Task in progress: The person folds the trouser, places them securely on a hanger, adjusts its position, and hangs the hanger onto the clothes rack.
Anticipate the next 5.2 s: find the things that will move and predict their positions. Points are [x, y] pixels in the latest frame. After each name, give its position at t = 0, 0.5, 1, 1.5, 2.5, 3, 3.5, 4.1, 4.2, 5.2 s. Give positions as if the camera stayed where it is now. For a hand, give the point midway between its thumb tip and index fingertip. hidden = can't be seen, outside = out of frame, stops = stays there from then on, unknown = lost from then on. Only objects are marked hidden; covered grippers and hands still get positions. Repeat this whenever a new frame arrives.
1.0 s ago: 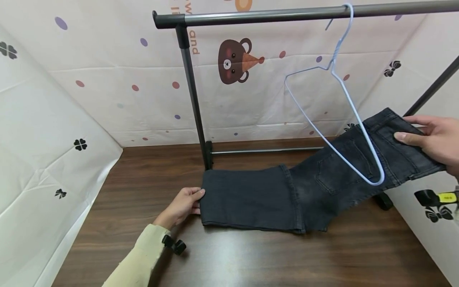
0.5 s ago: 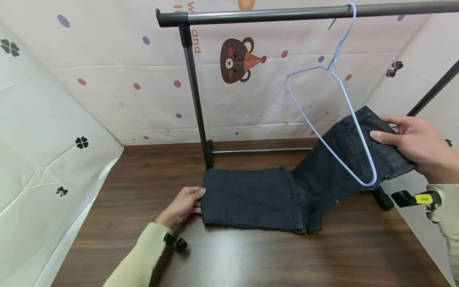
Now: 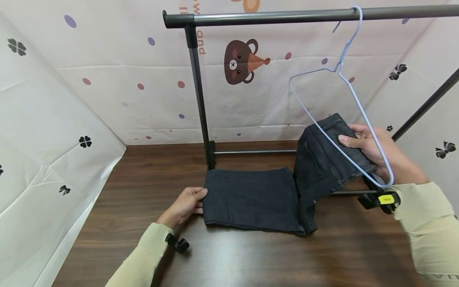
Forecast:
dark grey jeans: [290, 187] [280, 189] [269, 191] [264, 192] [254, 202] [260, 193] [254, 196] stops
left hand: [211, 195] [211, 193] [211, 192] [211, 192] [211, 191] [209, 182] [209, 185] [205, 184] [205, 183] [208, 193]
right hand: [340, 130] [310, 135] [280, 140] [268, 144] [236, 166] [219, 185] [261, 218] [301, 228] [307, 229] unknown

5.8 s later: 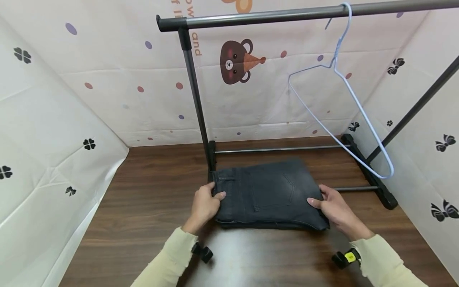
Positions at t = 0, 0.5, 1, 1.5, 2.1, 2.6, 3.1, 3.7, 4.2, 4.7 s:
left hand: [219, 187] [223, 190] [224, 189] [223, 190] [226, 190] [225, 189] [207, 161] [209, 133] stops

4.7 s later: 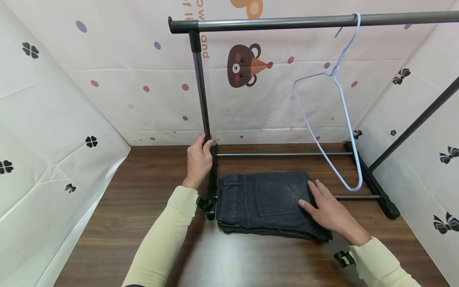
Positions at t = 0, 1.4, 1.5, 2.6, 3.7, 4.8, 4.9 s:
light blue wire hanger: [329, 114] [329, 114] [329, 114] [339, 114] [340, 105] [308, 158] [305, 165]
left hand: [214, 139] [214, 141] [214, 141] [214, 140] [213, 139] [214, 164] [218, 176]
right hand: [307, 193] [332, 145] [333, 143] [347, 56] [344, 47] [318, 118] [315, 126]

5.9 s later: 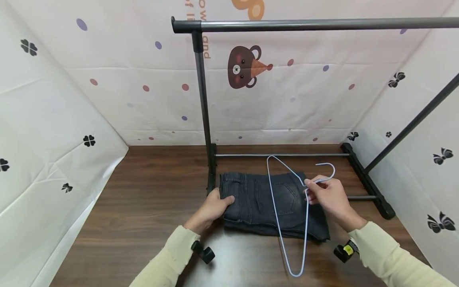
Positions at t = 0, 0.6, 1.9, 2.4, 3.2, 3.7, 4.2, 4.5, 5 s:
dark grey jeans: [272, 205] [261, 201] [265, 211] [271, 208] [272, 182] [268, 171] [266, 171] [269, 169] [278, 161]
light blue wire hanger: [293, 206] [280, 207] [263, 207] [257, 204] [292, 168] [294, 153] [298, 148] [303, 140] [310, 130]
left hand: [232, 196] [236, 170] [280, 198] [264, 195] [254, 171] [256, 168] [254, 165] [255, 164] [240, 164]
right hand: [308, 184] [300, 189] [269, 189] [255, 186] [289, 137] [294, 110] [300, 113] [305, 101] [312, 88]

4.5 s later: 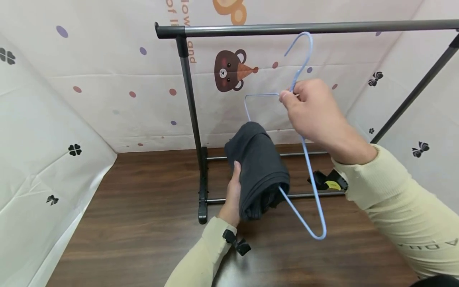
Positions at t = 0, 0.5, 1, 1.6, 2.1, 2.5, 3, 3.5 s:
dark grey jeans: [258, 169] [265, 161] [276, 155] [287, 150] [296, 142] [302, 141] [305, 143] hidden
light blue wire hanger: [288, 140] [294, 130] [306, 121] [318, 112] [329, 99] [333, 96] [334, 98] hidden
left hand: [245, 165] [230, 166] [190, 132] [204, 135] stops
right hand: [288, 102] [294, 90] [303, 81] [315, 67] [329, 57] [333, 57] [335, 60] unknown

